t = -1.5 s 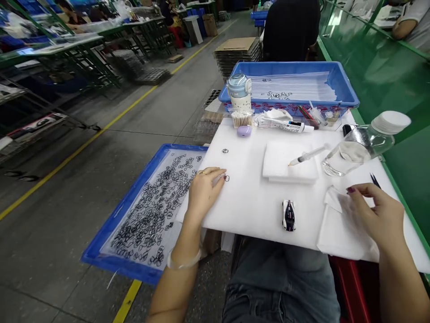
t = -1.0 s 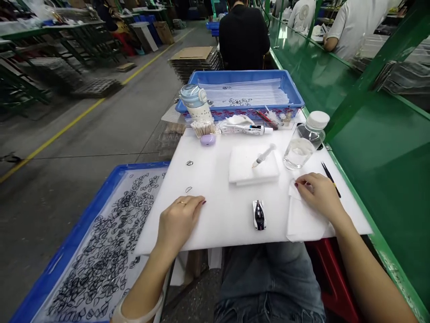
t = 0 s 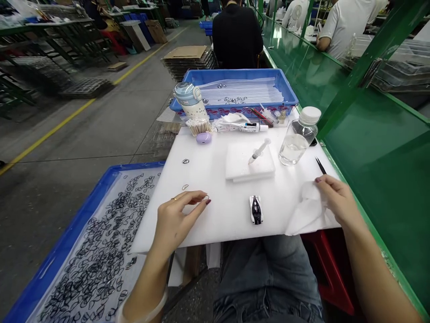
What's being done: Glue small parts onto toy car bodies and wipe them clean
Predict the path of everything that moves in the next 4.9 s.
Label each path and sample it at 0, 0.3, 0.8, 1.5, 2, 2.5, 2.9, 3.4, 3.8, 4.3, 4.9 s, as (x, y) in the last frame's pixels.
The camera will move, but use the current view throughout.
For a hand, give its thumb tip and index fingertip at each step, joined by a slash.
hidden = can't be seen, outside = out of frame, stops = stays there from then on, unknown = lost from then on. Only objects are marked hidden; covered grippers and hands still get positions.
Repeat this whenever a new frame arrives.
white wiping cloth: (309, 211) (370, 180) (245, 213) (246, 219) (268, 216) (286, 214) (299, 212) (298, 211) (298, 210) (297, 210) (290, 215)
small black-rimmed window part: (207, 197) (233, 216) (239, 217) (240, 218) (242, 220) (254, 212) (257, 212) (252, 209) (252, 209) hidden hidden
left hand: (207, 200)/(205, 198) (234, 212)/(237, 209) (236, 216)/(241, 214) (243, 218)/(242, 217) (242, 220)/(244, 217) (252, 214)/(255, 211) (257, 214)/(258, 210) (251, 213)/(254, 205) (251, 213)/(254, 206) (257, 225)/(265, 202) (258, 217)/(255, 206)
right hand: (318, 181)/(321, 187) (396, 153)/(387, 171) (252, 215)/(246, 215) (253, 226)/(250, 228) unknown

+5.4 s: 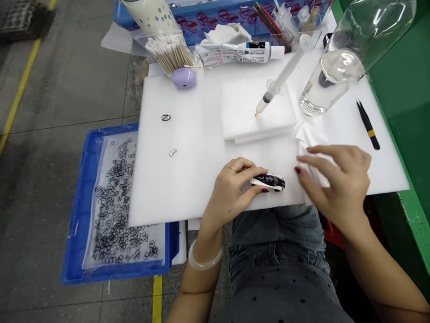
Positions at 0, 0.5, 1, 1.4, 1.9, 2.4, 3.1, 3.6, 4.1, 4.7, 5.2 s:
black and white toy car: (268, 182) (267, 181) (262, 179) outside outside outside hidden hidden hidden hidden hidden
white wiping cloth: (310, 148) (326, 161) (326, 161) (326, 161) (317, 176) (302, 168) stops
left hand: (267, 184)/(269, 172) (266, 182)/(269, 172) (260, 180)/(261, 162) (260, 181)/(265, 171) (263, 177)/(265, 172) (265, 179)/(270, 175) (248, 145)/(247, 109) (245, 138)/(244, 113) (244, 135)/(243, 111) stops
right hand: (297, 166)/(297, 156) (276, 187)/(275, 183) (268, 185)/(262, 157) outside (304, 162)/(303, 159) (398, 175)/(375, 170) (274, 127)/(271, 108) (275, 128)/(264, 101) stops

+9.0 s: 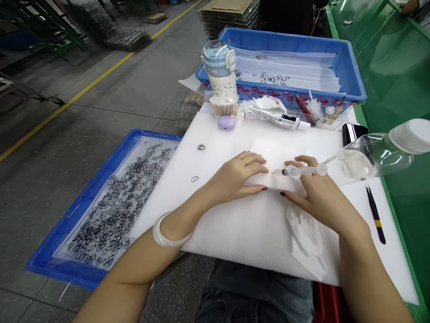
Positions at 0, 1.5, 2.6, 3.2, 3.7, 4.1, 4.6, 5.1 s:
left hand: (265, 185)/(268, 174) (263, 186)/(261, 179) (263, 186)/(261, 180) (264, 184)/(263, 182) (263, 184)/(264, 186) stops

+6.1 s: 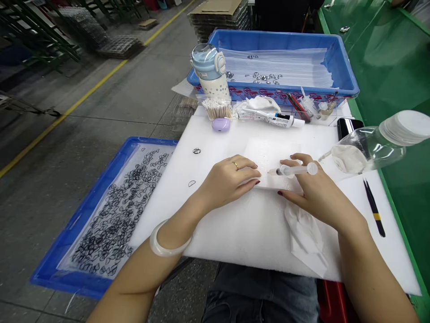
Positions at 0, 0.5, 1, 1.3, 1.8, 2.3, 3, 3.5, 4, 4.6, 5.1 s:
left hand: (257, 179)/(260, 178) (257, 185)/(259, 179) (257, 185)/(260, 183) (258, 185)/(261, 184) (259, 186)/(262, 182) (260, 184)/(264, 183) (259, 184)/(264, 182) (260, 183)/(264, 183) (258, 181)/(266, 182) (253, 185)/(258, 176) (251, 185)/(258, 179)

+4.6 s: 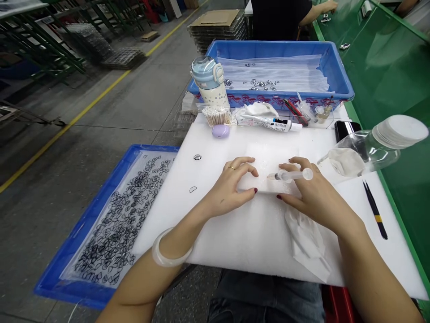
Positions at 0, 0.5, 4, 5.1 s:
black tweezers with yellow band: (376, 210) (376, 210) (334, 270) (278, 221)
left hand: (253, 189)/(258, 180) (251, 189)/(257, 184) (262, 170)/(252, 172) (263, 171)/(248, 168)
right hand: (282, 193)/(279, 168) (282, 193)/(280, 169) (325, 270)/(311, 257) (268, 202)/(264, 204)

